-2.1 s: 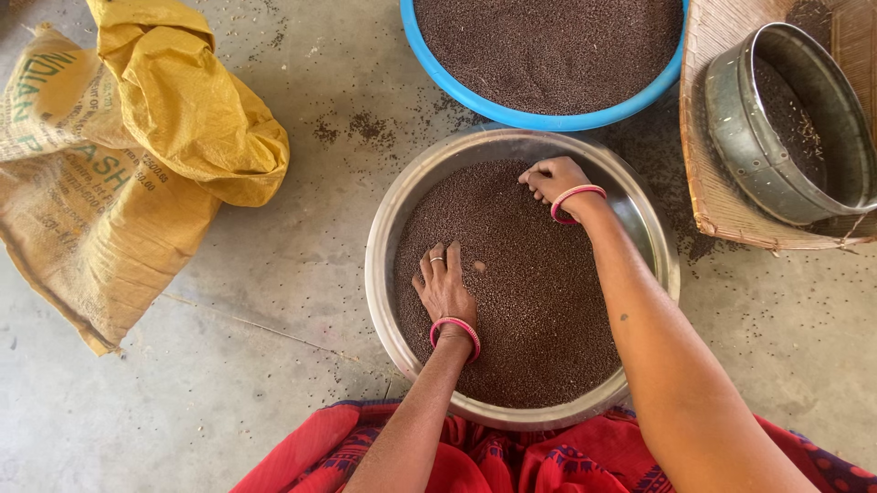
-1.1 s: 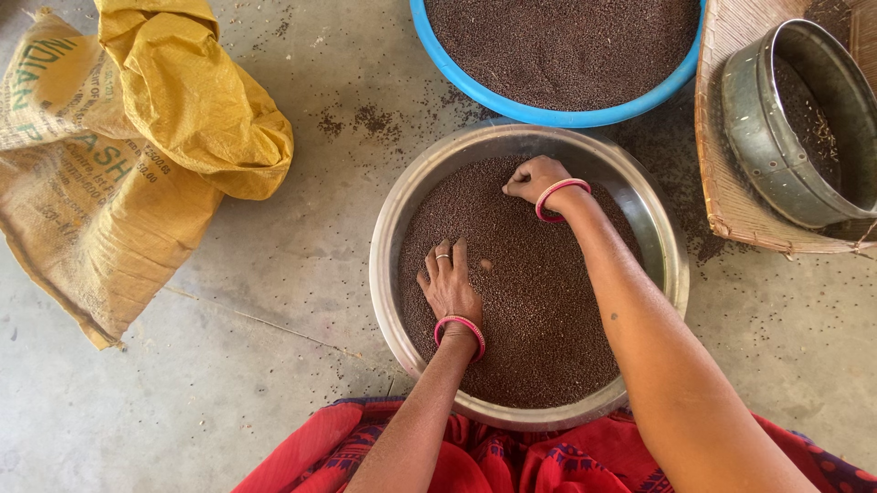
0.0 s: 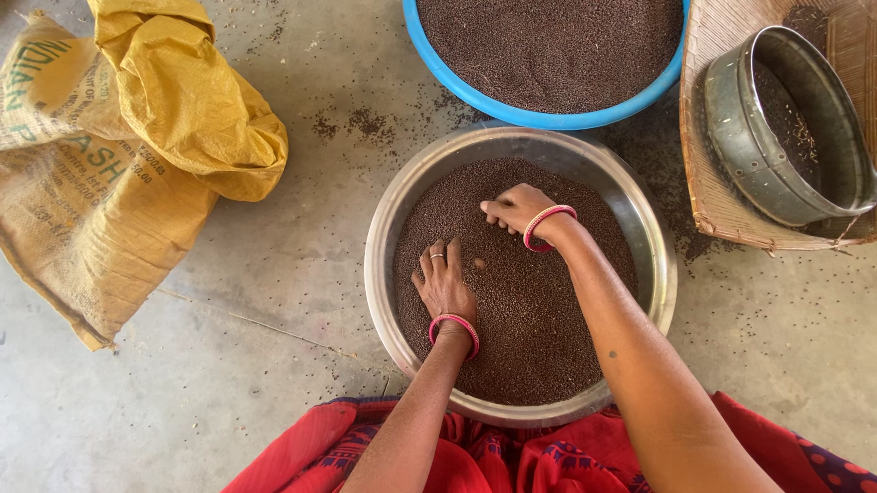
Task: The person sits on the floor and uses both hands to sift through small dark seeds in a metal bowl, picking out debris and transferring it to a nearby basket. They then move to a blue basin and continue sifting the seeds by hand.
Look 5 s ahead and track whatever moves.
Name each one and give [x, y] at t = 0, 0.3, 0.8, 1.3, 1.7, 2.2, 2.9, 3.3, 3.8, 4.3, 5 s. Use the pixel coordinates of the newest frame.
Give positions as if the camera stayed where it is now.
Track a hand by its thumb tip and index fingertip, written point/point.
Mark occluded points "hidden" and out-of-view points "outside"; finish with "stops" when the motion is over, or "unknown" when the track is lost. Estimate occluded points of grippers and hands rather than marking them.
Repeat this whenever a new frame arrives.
small dark brown seeds: [515, 282] [515, 282] [515, 282] [515, 282] [515, 282] [515, 282] [515, 282] [515, 282] [515, 282] [510, 277] [507, 263]
left hand: [440, 292]/[454, 239] [440, 291]/[454, 238] [441, 289]/[454, 238] [441, 289]/[454, 238] [442, 290]/[455, 239] [441, 289]/[455, 238] [441, 289]/[455, 237] [442, 287]/[454, 238] [465, 265]/[462, 238] [505, 349]/[480, 268] [479, 302]/[473, 294]
right hand: [482, 207]/[494, 225] [528, 191]/[527, 204] [490, 206]/[492, 211] [539, 181]/[537, 190] [558, 209]/[552, 216] [557, 213]/[556, 214] [554, 190]/[554, 190] [656, 137]/[654, 130] [599, 230]/[613, 188] [540, 345]/[541, 265] [535, 286]/[543, 273]

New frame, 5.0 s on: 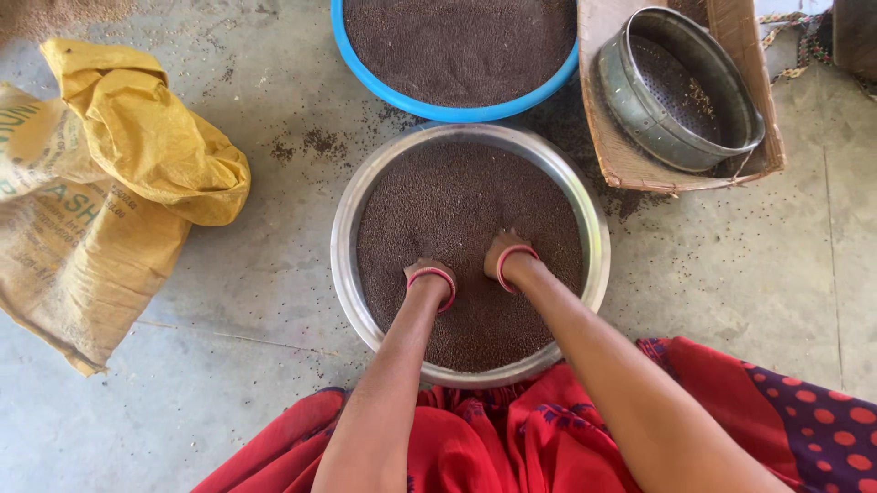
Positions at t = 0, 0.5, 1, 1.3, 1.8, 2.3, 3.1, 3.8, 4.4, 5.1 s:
small dark brown seeds: [467, 253] [471, 257] [469, 260] [469, 260] [469, 260] [469, 260] [469, 260] [467, 255] [486, 219] [475, 295]
left hand: [443, 289]/[438, 284] [406, 254]/[407, 252] [436, 294]/[421, 276] [439, 293]/[421, 276] [439, 290]/[420, 275] [443, 292]/[426, 275] [423, 264]/[419, 272] [441, 286]/[411, 279] [465, 238]/[463, 198] [470, 230]/[453, 194]
right hand: [492, 268]/[499, 257] [534, 245]/[541, 226] [537, 250]/[533, 243] [520, 253]/[520, 244] [535, 225]/[528, 223] [508, 231]/[509, 228] [533, 204]/[522, 214] [544, 280]/[565, 251] [501, 242]/[491, 221] [513, 234]/[501, 201]

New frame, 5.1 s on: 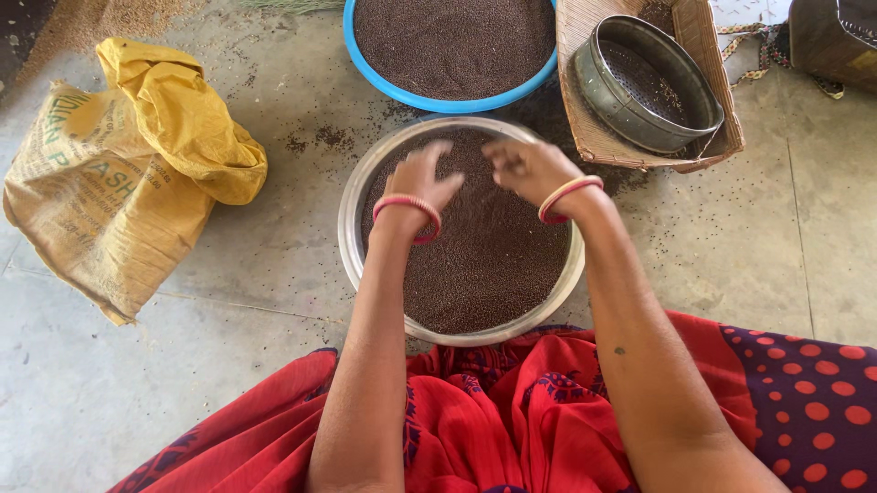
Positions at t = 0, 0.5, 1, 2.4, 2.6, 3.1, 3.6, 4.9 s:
small dark brown seeds: [467, 236] [466, 218] [466, 225] [465, 222] [465, 227] [466, 201] stops
left hand: [461, 176]/[447, 148] [448, 286]/[421, 280] [439, 267]/[435, 270] [458, 323]/[428, 301] [448, 302]/[438, 293] [450, 225]/[445, 202] [482, 141]/[467, 97] [460, 212]/[453, 195]
right hand: [498, 180]/[488, 154] [520, 276]/[535, 269] [489, 255]/[490, 249] [506, 306]/[529, 294] [499, 292]/[512, 287] [484, 216]/[481, 206] [497, 117]/[484, 89] [482, 205]/[474, 192]

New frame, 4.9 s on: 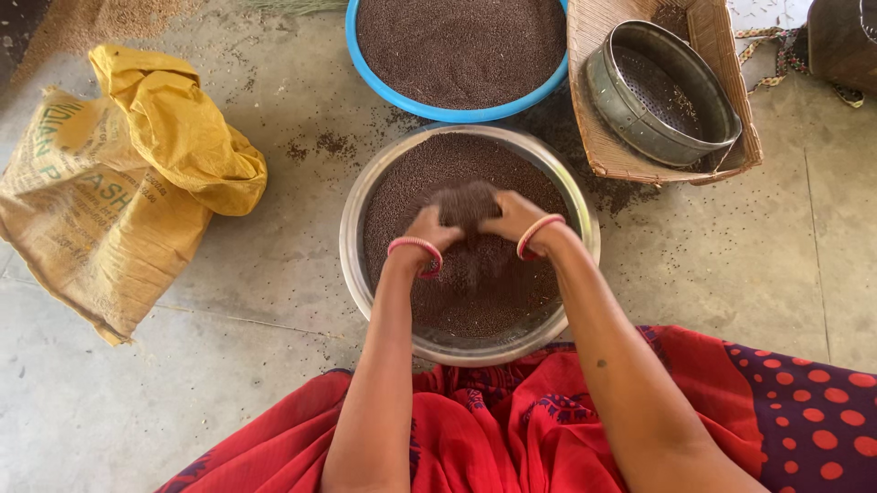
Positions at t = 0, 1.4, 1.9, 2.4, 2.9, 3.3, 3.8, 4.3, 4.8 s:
small dark brown seeds: [466, 216] [464, 242] [466, 211] [469, 234] [469, 234] [457, 226] [467, 235] [482, 202] [473, 179]
left hand: [457, 237]/[450, 218] [471, 306]/[454, 293] [461, 187]/[457, 169] [473, 207]/[455, 187] [549, 275]/[546, 290] [513, 235]/[522, 258] [492, 241]/[499, 257] [460, 156]/[464, 165] [449, 75]/[461, 76]
right hand: [480, 230]/[472, 214] [477, 299]/[491, 289] [466, 182]/[453, 160] [510, 206]/[511, 182] [532, 182]/[533, 174] [523, 190]/[526, 184] [542, 209]/[526, 215] [511, 113]/[502, 118] [501, 9]/[481, 26]

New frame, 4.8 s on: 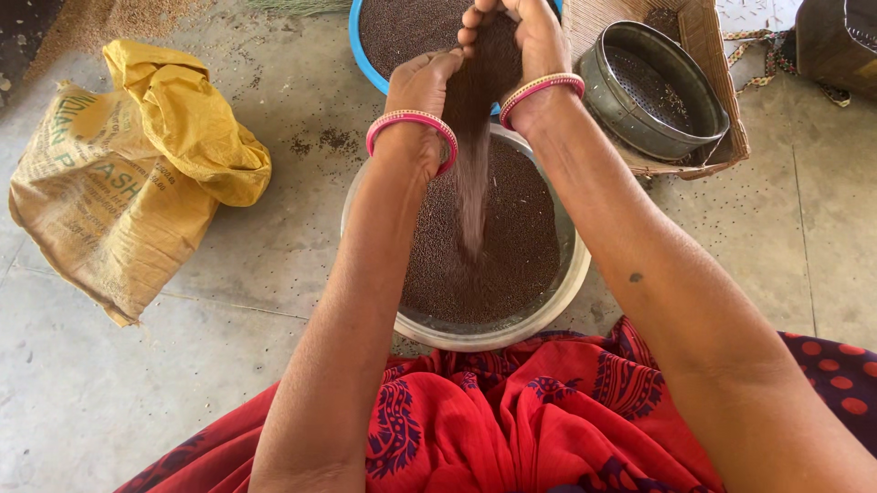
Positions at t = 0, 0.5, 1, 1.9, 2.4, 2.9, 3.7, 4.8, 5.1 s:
small dark brown seeds: [477, 157] [473, 210] [457, 219] stops
left hand: [456, 54]/[467, 57] [472, 98]/[458, 90] [464, 262]/[420, 220] [461, 281]/[431, 237] [442, 274]/[432, 241] [442, 273]/[434, 241] [444, 275]/[435, 240] [444, 271]/[433, 258] [441, 270]/[433, 257]
right hand: outside/[486, 7] [471, 52]/[453, 55] [534, 181]/[532, 185] [542, 209]/[542, 207] [533, 188]/[530, 192] [542, 174]/[538, 179] [517, 193]/[519, 201] [510, 234]/[515, 239] [517, 211]/[511, 215]

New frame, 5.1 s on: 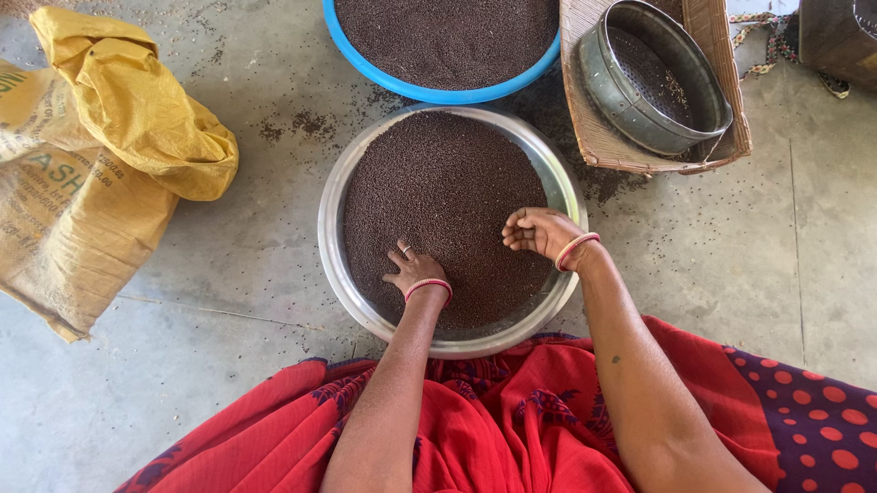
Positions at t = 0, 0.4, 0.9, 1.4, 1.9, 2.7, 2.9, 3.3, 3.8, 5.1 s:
right hand: [516, 220]/[509, 224] [489, 222]/[484, 229] [487, 222]/[486, 224] [474, 233]/[475, 230] [473, 233]/[477, 234] [624, 97]/[671, 35] [610, 106]/[642, 57] [512, 200]/[508, 198] [509, 200]/[507, 199] [522, 187]/[515, 187]

